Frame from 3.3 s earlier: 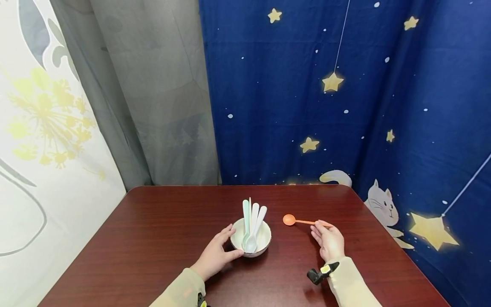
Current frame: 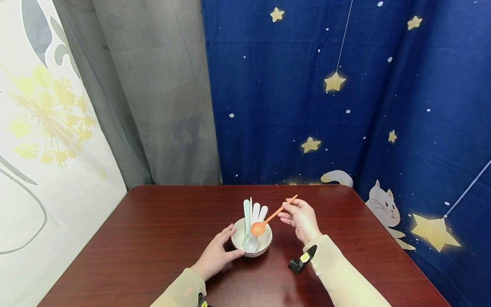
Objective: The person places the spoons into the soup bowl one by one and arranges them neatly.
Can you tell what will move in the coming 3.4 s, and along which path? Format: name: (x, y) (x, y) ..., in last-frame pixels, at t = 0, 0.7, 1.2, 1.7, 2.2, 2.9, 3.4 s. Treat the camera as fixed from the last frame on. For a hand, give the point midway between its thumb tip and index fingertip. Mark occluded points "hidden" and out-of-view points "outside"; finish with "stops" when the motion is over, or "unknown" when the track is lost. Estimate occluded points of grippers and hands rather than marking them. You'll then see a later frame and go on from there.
orange plastic spoon: (273, 215) (265, 225) (263, 227) (262, 229) stops
right hand: (280, 202) (269, 209) (267, 211) (266, 214) (264, 216) stops

